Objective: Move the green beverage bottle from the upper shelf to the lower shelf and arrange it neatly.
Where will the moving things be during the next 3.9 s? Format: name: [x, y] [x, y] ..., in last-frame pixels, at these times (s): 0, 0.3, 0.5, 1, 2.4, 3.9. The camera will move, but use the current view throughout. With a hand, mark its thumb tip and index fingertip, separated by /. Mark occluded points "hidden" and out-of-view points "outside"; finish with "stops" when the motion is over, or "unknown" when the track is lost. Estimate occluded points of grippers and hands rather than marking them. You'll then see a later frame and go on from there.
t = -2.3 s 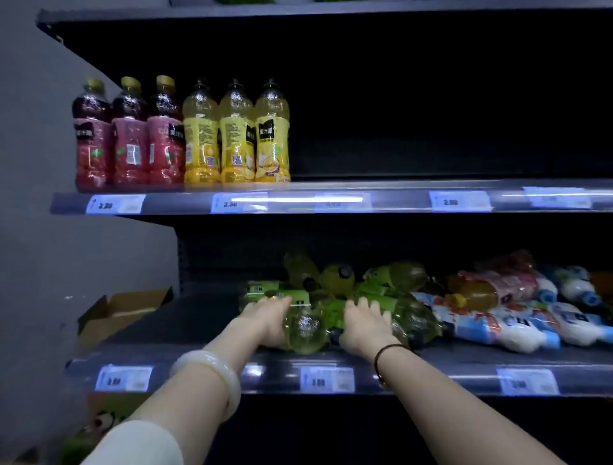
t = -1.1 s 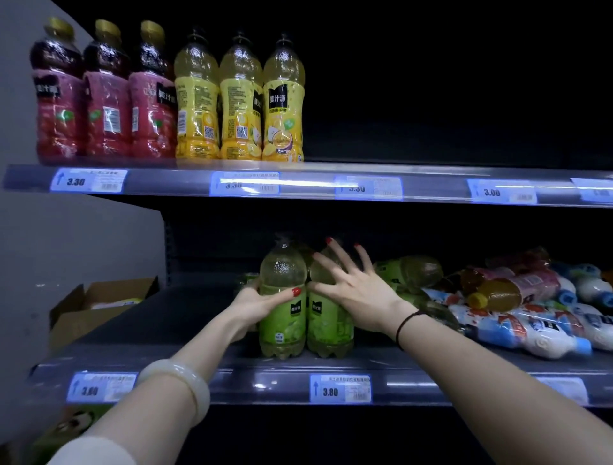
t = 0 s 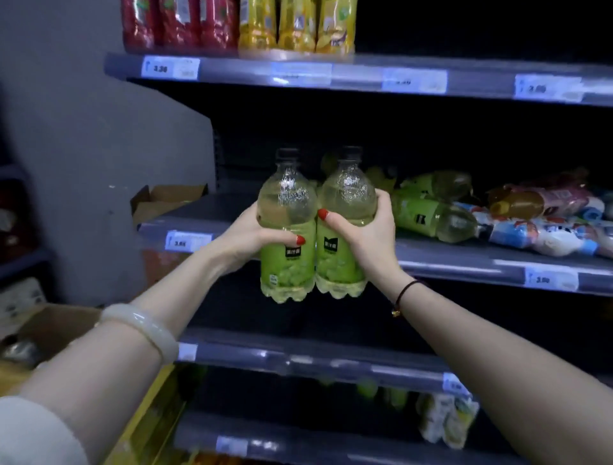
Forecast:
green beverage bottle: [287, 230] [235, 336] [217, 391] [233, 413] [257, 396] [257, 396]
green beverage bottle: [344, 227] [279, 335] [255, 391] [259, 419] [281, 391] [281, 391]
left hand: [303, 245]/[298, 211] [244, 353]/[249, 310] [222, 404]/[230, 360] [240, 427]/[237, 393] [263, 370]/[264, 367] [335, 220]/[338, 186]
right hand: [320, 213]/[356, 189] [261, 326]/[300, 301] [241, 385]/[278, 356] [246, 418]/[273, 392] [264, 373]/[265, 364] [374, 156]/[390, 152]

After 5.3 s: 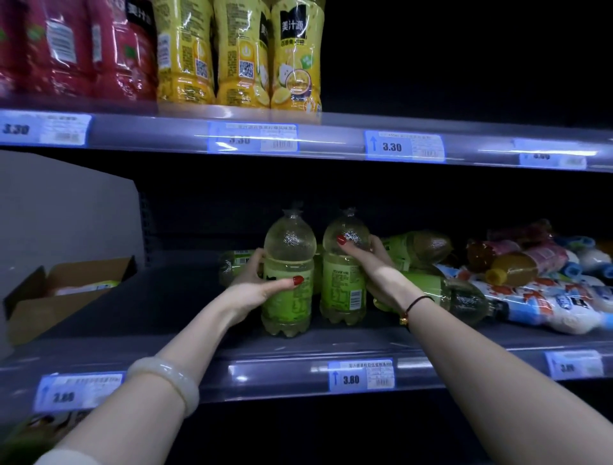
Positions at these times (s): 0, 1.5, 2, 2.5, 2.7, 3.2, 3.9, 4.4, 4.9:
green beverage bottle: [288, 274] outside outside outside outside outside hidden hidden hidden
green beverage bottle: [345, 269] outside outside outside outside outside hidden hidden hidden
green beverage bottle: [443, 297] [443, 297] [443, 297] [443, 297] [443, 297] [443, 297] [443, 297] [427, 295] [398, 284]
left hand: [304, 284]/[285, 256] outside outside outside outside outside [325, 413]/[324, 378] [360, 290]/[357, 256] [421, 304]/[395, 251]
right hand: [331, 242]/[347, 239] outside outside outside outside outside [333, 410]/[324, 380] [406, 313]/[426, 274] [415, 294]/[396, 250]

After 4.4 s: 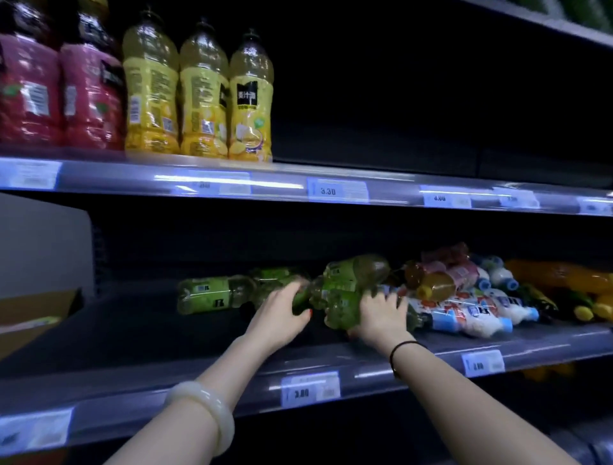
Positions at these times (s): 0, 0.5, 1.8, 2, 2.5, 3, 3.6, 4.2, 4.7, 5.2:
green beverage bottle: [369, 312] [348, 303] [299, 290] [298, 292] [298, 290] [296, 285] [214, 427] outside outside outside
green beverage bottle: [354, 273] [359, 269] [333, 279] [337, 285] [335, 287] [339, 288] [291, 419] outside outside outside
left hand: [309, 310]/[307, 280] [364, 320]/[342, 274] [315, 298]/[293, 280] [315, 300]/[294, 279] [320, 282]/[302, 269] [330, 290]/[296, 265] outside/[205, 439] outside outside outside
right hand: [350, 328]/[367, 293] [358, 311]/[342, 273] [335, 237]/[350, 240] [332, 227]/[348, 230] [327, 281]/[345, 262] [331, 295]/[351, 262] outside/[294, 402] outside outside outside

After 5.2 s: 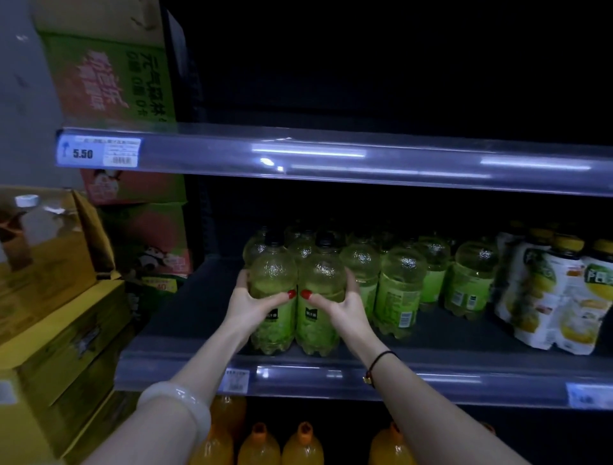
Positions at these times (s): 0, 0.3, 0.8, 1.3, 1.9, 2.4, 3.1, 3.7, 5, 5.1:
green beverage bottle: outside outside outside outside outside outside outside outside [442, 123] [419, 224]
green beverage bottle: outside outside outside outside outside outside outside outside [606, 65] [549, 174]
left hand: [293, 295]/[264, 269] [298, 293]/[255, 265] [310, 206]/[314, 201] outside outside outside outside outside [540, 118]/[382, 144] [475, 238]/[363, 210]
right hand: [301, 295]/[340, 263] [302, 291]/[347, 265] [332, 198]/[320, 190] outside outside outside outside outside [529, 139]/[558, 91] [497, 224]/[523, 171]

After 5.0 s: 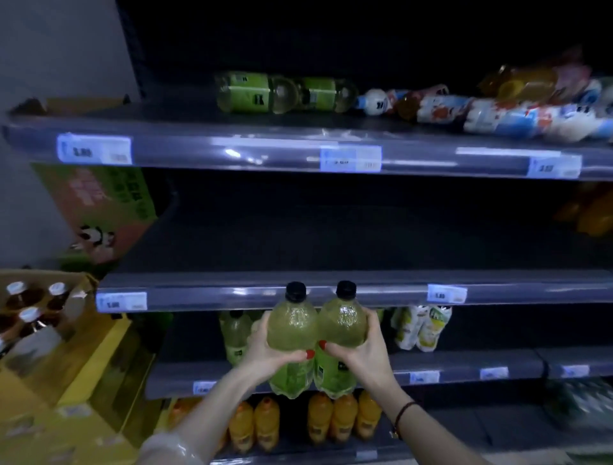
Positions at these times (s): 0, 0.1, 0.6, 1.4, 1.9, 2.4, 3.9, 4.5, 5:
green beverage bottle: [292, 340] [297, 352] [306, 336] [306, 327] [304, 332] stops
green beverage bottle: [256, 93] [256, 93] [256, 93] [256, 93] [256, 93] [256, 93] [262, 89] [264, 62] [268, 58]
green beverage bottle: [326, 95] [326, 95] [326, 95] [326, 95] [326, 95] [326, 95] [329, 102] [317, 106] [322, 115]
left hand: [317, 359]/[282, 309] [315, 368]/[280, 323] [318, 344]/[300, 336] [313, 335]/[301, 314] [318, 263]/[317, 253] [306, 61]/[290, 22] [269, 109]/[276, 83] [288, 60]/[272, 53] [286, 50]/[269, 43]
right hand: [323, 351]/[347, 314] [325, 362]/[347, 325] [322, 347]/[342, 323] [332, 332]/[348, 319] [323, 263]/[322, 250] [321, 78]/[334, 54] [340, 99]/[343, 68] [318, 58]/[329, 71] [316, 70]/[345, 77]

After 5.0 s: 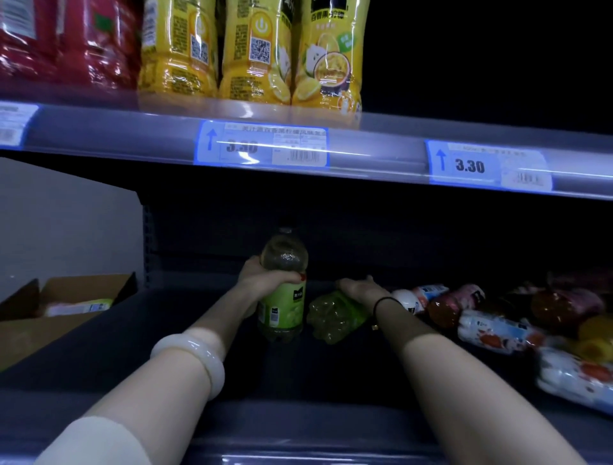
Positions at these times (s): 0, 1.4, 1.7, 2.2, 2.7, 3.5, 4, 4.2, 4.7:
green beverage bottle: [283, 285] [386, 400] hidden hidden outside outside outside outside hidden
green beverage bottle: [340, 314] [591, 457] hidden hidden outside outside outside outside hidden
left hand: [304, 279]/[285, 265] [403, 371]/[342, 296] outside/[582, 459] outside outside outside outside outside outside
right hand: [335, 280]/[366, 279] [427, 399]/[494, 317] outside outside outside outside outside outside outside

